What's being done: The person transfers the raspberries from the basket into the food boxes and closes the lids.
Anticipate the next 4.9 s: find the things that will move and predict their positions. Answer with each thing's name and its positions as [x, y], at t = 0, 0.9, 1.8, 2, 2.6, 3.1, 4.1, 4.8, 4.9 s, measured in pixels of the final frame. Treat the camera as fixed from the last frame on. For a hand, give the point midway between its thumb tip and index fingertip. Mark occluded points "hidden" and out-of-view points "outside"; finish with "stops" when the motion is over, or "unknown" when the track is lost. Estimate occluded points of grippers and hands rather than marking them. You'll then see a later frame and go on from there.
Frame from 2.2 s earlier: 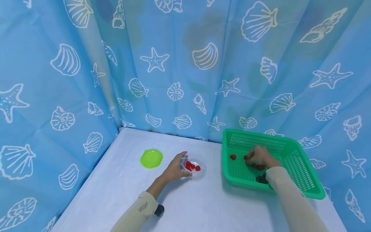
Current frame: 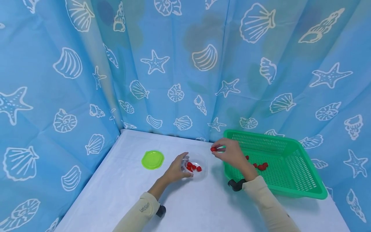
red raspberry: [213, 150] [196, 163] [193, 166] hidden hidden hidden hidden hidden hidden
right hand: [213, 150] [197, 163] [195, 165] [198, 161] [231, 144] [255, 146] [263, 160] stops

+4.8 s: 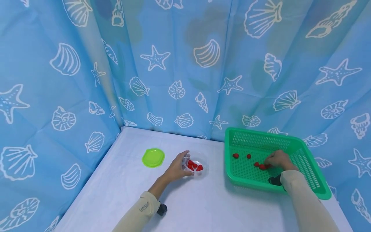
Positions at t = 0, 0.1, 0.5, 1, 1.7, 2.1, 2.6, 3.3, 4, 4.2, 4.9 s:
red raspberry: [267, 164] [267, 164] [263, 156] [253, 145] [221, 146] [208, 154] [198, 164] [194, 166] hidden hidden hidden
right hand: [265, 162] [266, 161] [262, 154] [251, 145] [220, 146] [207, 154] [198, 163] [196, 164] [210, 153] [228, 145] [257, 157]

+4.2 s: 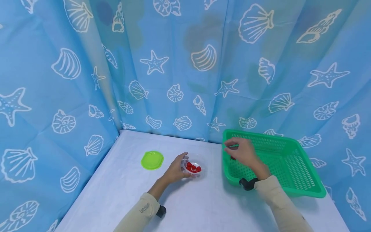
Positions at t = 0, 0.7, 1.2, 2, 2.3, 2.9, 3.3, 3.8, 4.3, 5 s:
red raspberry: [259, 168] [259, 168] [259, 168] [259, 166] [258, 166] [256, 157] [246, 149] [233, 145] [214, 151] [199, 160]
right hand: [226, 146] [254, 157] [258, 161] [259, 164] [258, 165] [255, 157] [246, 148] [233, 144] [214, 151] [199, 160]

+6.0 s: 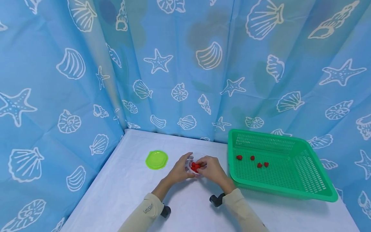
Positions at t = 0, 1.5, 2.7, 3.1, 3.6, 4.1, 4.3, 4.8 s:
red raspberry: [267, 164] [267, 164] [265, 165] [265, 164] [264, 162] [250, 148] [238, 143] [213, 149]
right hand: [198, 165] [266, 152] [265, 162] [265, 163] [264, 161] [248, 147] [237, 143] [213, 149]

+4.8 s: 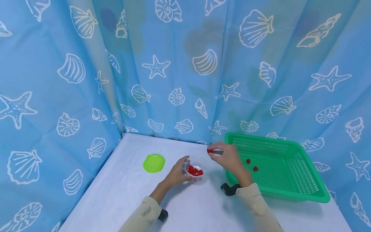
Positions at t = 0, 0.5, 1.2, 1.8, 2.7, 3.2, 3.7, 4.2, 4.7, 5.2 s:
red raspberry: [209, 151] [200, 160] [195, 169] [194, 170] hidden hidden hidden hidden hidden hidden
red raspberry: [248, 161] [248, 161] [248, 161] [248, 161] [248, 161] [248, 161] [248, 161] [248, 161] [247, 160] [247, 152]
right hand: [209, 151] [201, 160] [196, 167] [196, 166] [235, 142] [242, 153] [246, 157] [247, 159] [246, 159] [246, 153]

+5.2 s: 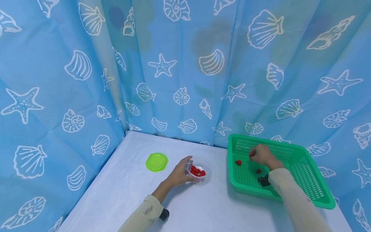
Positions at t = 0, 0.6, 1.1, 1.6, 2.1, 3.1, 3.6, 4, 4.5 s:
red raspberry: [251, 155] [246, 152] [230, 150] [213, 155] [204, 161] [199, 169] [198, 169] hidden hidden
right hand: [250, 156] [245, 152] [229, 150] [213, 156] [203, 161] [199, 168] [199, 168] [207, 161] [236, 149]

